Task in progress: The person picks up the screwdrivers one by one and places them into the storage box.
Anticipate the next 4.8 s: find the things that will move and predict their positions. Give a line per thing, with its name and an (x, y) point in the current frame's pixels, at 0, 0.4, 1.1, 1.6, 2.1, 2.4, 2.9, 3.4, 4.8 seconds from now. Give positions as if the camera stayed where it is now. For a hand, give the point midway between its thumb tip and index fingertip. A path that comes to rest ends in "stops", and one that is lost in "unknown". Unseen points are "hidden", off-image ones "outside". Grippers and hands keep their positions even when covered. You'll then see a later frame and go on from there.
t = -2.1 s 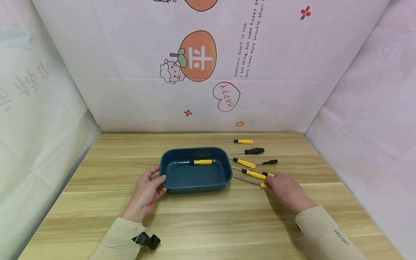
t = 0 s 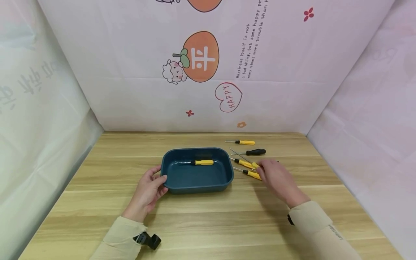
long screwdriver with all-yellow handle: (254, 164) (247, 160) (234, 158) (228, 157) (220, 158) (215, 158) (207, 160) (203, 163) (197, 167)
right hand: (261, 168) (255, 163) (242, 160) (235, 160) (227, 160) (222, 161) (214, 162) (210, 164) (204, 167)

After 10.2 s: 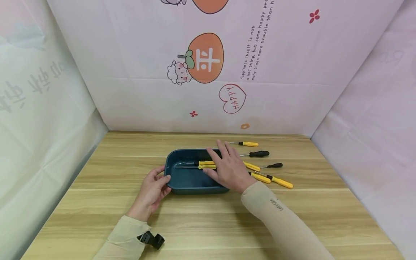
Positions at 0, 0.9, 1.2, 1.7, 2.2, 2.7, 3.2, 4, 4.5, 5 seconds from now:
right hand: (209, 159) (223, 158) (229, 158) (238, 158) (249, 159) (258, 161) (264, 164) (272, 170) (275, 173) (279, 175)

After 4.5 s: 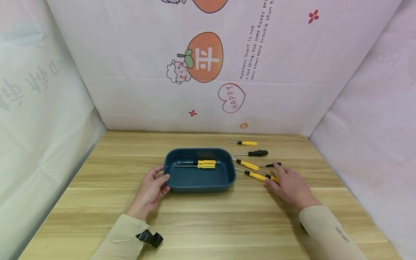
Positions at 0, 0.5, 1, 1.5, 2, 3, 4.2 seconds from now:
right hand: (274, 172) (277, 175) (280, 176) (282, 180) (282, 182) (282, 184) (282, 178)

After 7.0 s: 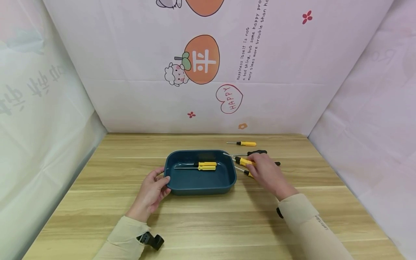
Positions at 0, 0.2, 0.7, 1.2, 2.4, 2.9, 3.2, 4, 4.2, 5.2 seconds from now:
yellow screwdriver with black collar: (242, 160) (240, 160) (237, 160) (233, 160) (223, 160) (221, 161) (220, 160) (216, 160) (213, 161) (206, 164)
right hand: (251, 164) (249, 164) (245, 164) (240, 163) (232, 163) (229, 163) (228, 163) (223, 163) (221, 163) (214, 166)

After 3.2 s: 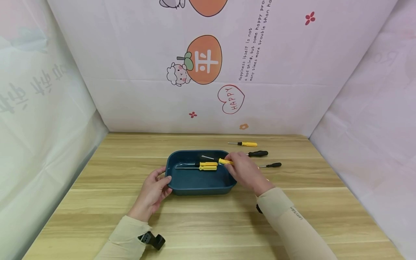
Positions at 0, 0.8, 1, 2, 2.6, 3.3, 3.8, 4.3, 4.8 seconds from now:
yellow screwdriver with black collar: (221, 160) (217, 160) (215, 161) (207, 164) (204, 167) (202, 169) (201, 170) stops
right hand: (229, 164) (225, 163) (223, 163) (215, 167) (212, 168) (209, 170) (209, 170) stops

